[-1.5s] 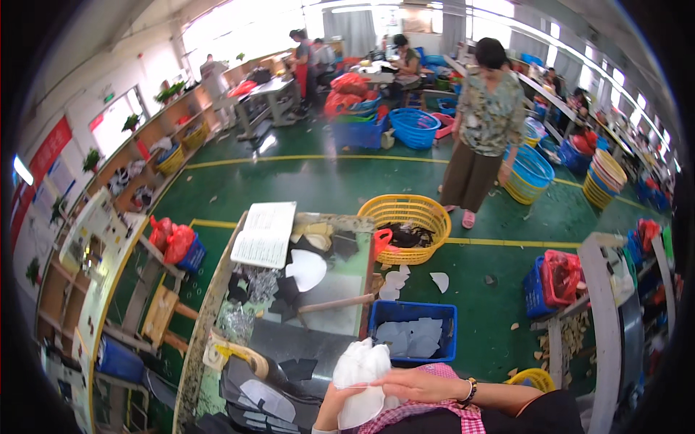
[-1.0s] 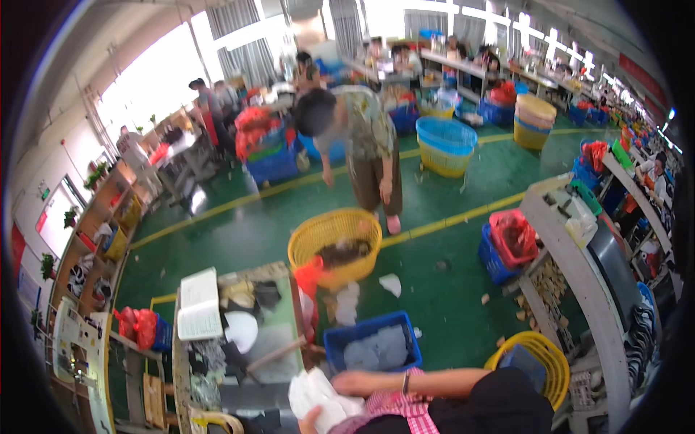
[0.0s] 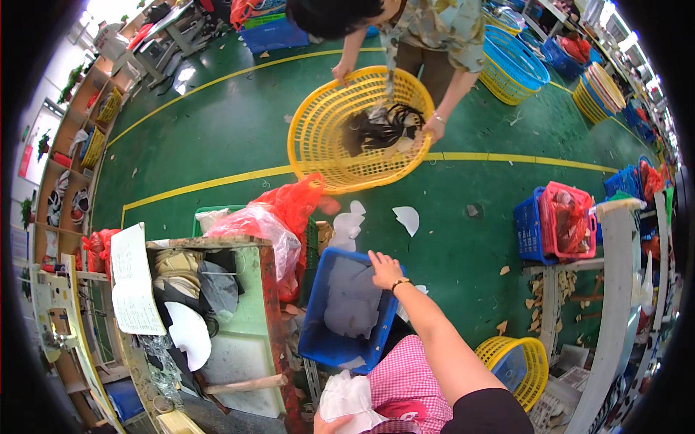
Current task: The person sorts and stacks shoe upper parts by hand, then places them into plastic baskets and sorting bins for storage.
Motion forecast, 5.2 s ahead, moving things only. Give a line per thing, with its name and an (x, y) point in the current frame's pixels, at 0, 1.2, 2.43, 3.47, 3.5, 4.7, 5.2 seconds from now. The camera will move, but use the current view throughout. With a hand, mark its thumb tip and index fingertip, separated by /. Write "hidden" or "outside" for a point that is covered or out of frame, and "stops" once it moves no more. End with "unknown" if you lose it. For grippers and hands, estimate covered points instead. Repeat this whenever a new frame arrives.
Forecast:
stack of white fabric pieces: (347, 401) (248, 265) hidden hidden hidden hidden hidden
blue plastic bin with grey pieces: (350, 309) (335, 293) stops
tied bundle of short black pieces: hidden (339, 142) (339, 142) (349, 175) (351, 174) (378, 208) (397, 222)
left hand: (350, 417)/(341, 399) (264, 324)/(256, 323) (245, 324)/(238, 325) (370, 177)/(353, 188) (370, 174)/(355, 185) (388, 204)/(385, 206) (409, 214)/(411, 234)
right hand: (374, 279)/(371, 253) (260, 269)/(248, 257) (385, 143)/(383, 146) (379, 186)/(370, 178) (379, 186)/(370, 177) (343, 158)/(339, 153) (368, 185)/(360, 186)

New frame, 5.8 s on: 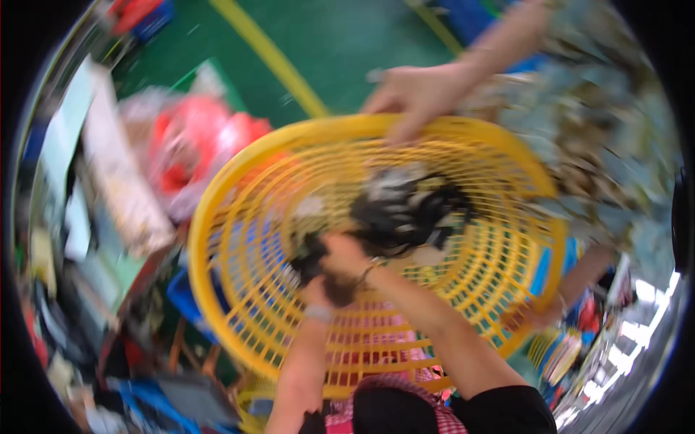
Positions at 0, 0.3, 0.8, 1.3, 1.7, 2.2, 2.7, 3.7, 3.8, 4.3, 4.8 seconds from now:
tied bundle of short black pieces: (320, 266) (303, 267) (316, 288) (292, 297) (260, 331) (231, 380) (179, 385) outside (183, 408) (75, 308) (68, 286)
bundle of long curved black strips: (410, 212) (410, 212) (410, 212) (410, 212) (394, 225) (27, 234) (78, 214) stops
bunch of beige cut pieces: (413, 256) (413, 256) (413, 256) (413, 256) (413, 256) (413, 256) (413, 256) (413, 256) (413, 256) (413, 256) (390, 251)
left hand: (314, 276)/(313, 275) (305, 268)/(309, 260) (318, 273)/(329, 261) (300, 292)/(301, 281) (264, 326)/(276, 319) (240, 385)/(244, 356) (176, 380)/(188, 369) (221, 369)/(202, 340) (219, 365)/(195, 333) (70, 280)/(71, 275) (61, 273)/(63, 268)
right hand: (315, 264)/(314, 252) (311, 264)/(306, 260) (303, 270)/(335, 239) (351, 261)/(357, 243) (414, 256)/(423, 235) unknown

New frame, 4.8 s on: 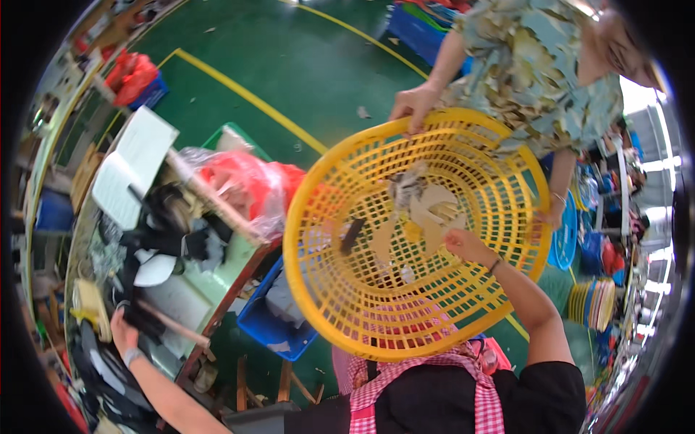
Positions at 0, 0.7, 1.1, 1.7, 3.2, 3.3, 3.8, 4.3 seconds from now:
tied bundle of short black pieces: (136, 315) hidden hidden hidden (134, 298) stops
bunch of beige cut pieces: (434, 217) (426, 227) (445, 233) (444, 239) (297, 343) (263, 327) (157, 296) (150, 331)
small black rectangular strip: (352, 235) (352, 235) (352, 235) (367, 235) hidden hidden hidden hidden
left hand: (122, 307)/(124, 302) (277, 269)/(255, 246) (389, 249)/(372, 239) (366, 242)/(356, 234) (92, 285)/(96, 283) (99, 300)/(106, 291) (119, 322)/(132, 317) (116, 310)/(126, 301)
right hand: (446, 246)/(445, 238) (432, 235)/(433, 209) (454, 234)/(447, 226) (457, 234)/(449, 221) (287, 361)/(272, 326) (255, 350)/(240, 311) (151, 314)/(151, 295) (146, 340)/(146, 315)

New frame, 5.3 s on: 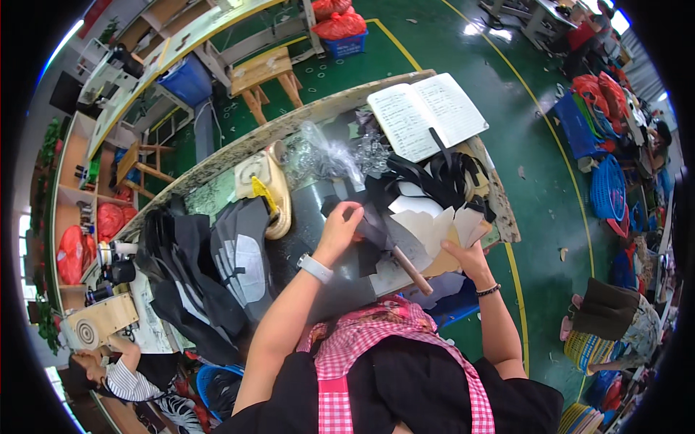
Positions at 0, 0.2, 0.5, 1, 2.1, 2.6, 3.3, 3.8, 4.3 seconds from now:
bunch of beige cut pieces: (445, 233) (441, 240) (389, 251) (366, 252) (299, 300) (296, 313) (300, 300) (401, 278) (436, 197)
left hand: (359, 211)/(352, 203) (387, 242)/(373, 212) (380, 250)/(381, 229) (380, 270)/(385, 250) (315, 299)/(318, 283) (321, 319)/(309, 294) (325, 313)/(315, 284) (389, 290)/(386, 246) (423, 231)/(411, 205)
right hand: (441, 244)/(446, 228) (429, 249)/(431, 229) (397, 253)/(397, 239) (389, 247)/(394, 241) (314, 267)/(317, 266) (306, 256)/(306, 252) (320, 281)/(308, 273) (415, 307)/(412, 286) (459, 198)/(465, 174)

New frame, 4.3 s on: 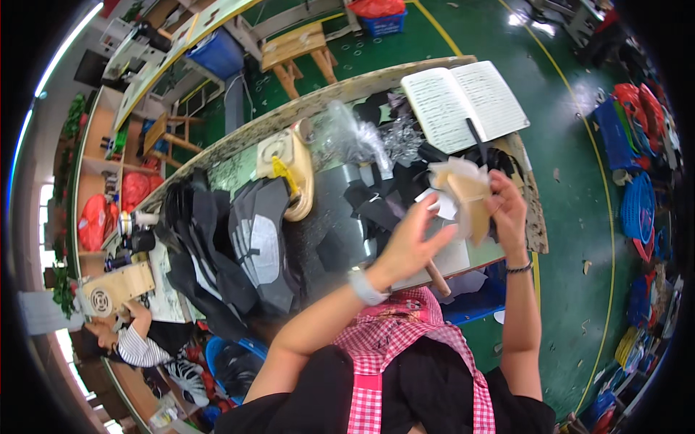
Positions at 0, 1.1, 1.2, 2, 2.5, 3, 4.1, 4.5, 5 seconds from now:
tied bundle of short black pieces: (375, 208) (381, 213) (380, 211) (354, 229) (340, 234) (353, 258) (366, 259) (362, 273) (347, 253)
bunch of beige cut pieces: (465, 195) (501, 164) stops
left hand: (447, 231)/(438, 201) (374, 197)/(355, 215) (371, 199)/(351, 209) (360, 227)/(359, 219) (348, 239)/(352, 231) (367, 270)/(366, 252) (368, 281)/(384, 264) (359, 304)/(381, 281) (356, 255)/(368, 246)
right hand: (490, 198)/(499, 173) (406, 220)/(412, 219) (406, 223)/(412, 220) (387, 240)/(393, 228) (397, 238)/(395, 241) (393, 253)/(395, 259) (361, 240)/(362, 234) (361, 262)/(363, 247) (366, 270)/(375, 256)

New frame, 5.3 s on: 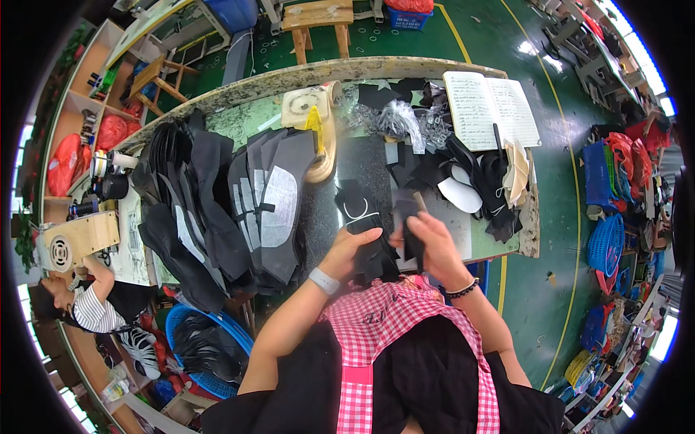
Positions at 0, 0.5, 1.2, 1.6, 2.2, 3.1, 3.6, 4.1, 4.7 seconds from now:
tied bundle of short black pieces: (362, 226) (375, 228) (379, 222) (376, 216) (388, 198) (391, 204) (387, 211) (375, 207) (360, 202)
left hand: (378, 232)/(380, 219) (388, 237)/(391, 227) (391, 229)/(393, 219) (380, 217)/(388, 210) (394, 218)/(399, 201) (397, 240)/(382, 199) (387, 210)/(393, 207) (357, 203)/(381, 205) (356, 212)/(372, 209)
right hand: (404, 226)/(400, 226) (393, 227)/(391, 218) (405, 197)/(400, 203) (402, 197)/(398, 197) (394, 228)/(404, 198) (404, 218)/(394, 206) (400, 232)/(394, 207) (409, 215)/(393, 204) (409, 207)/(410, 184)

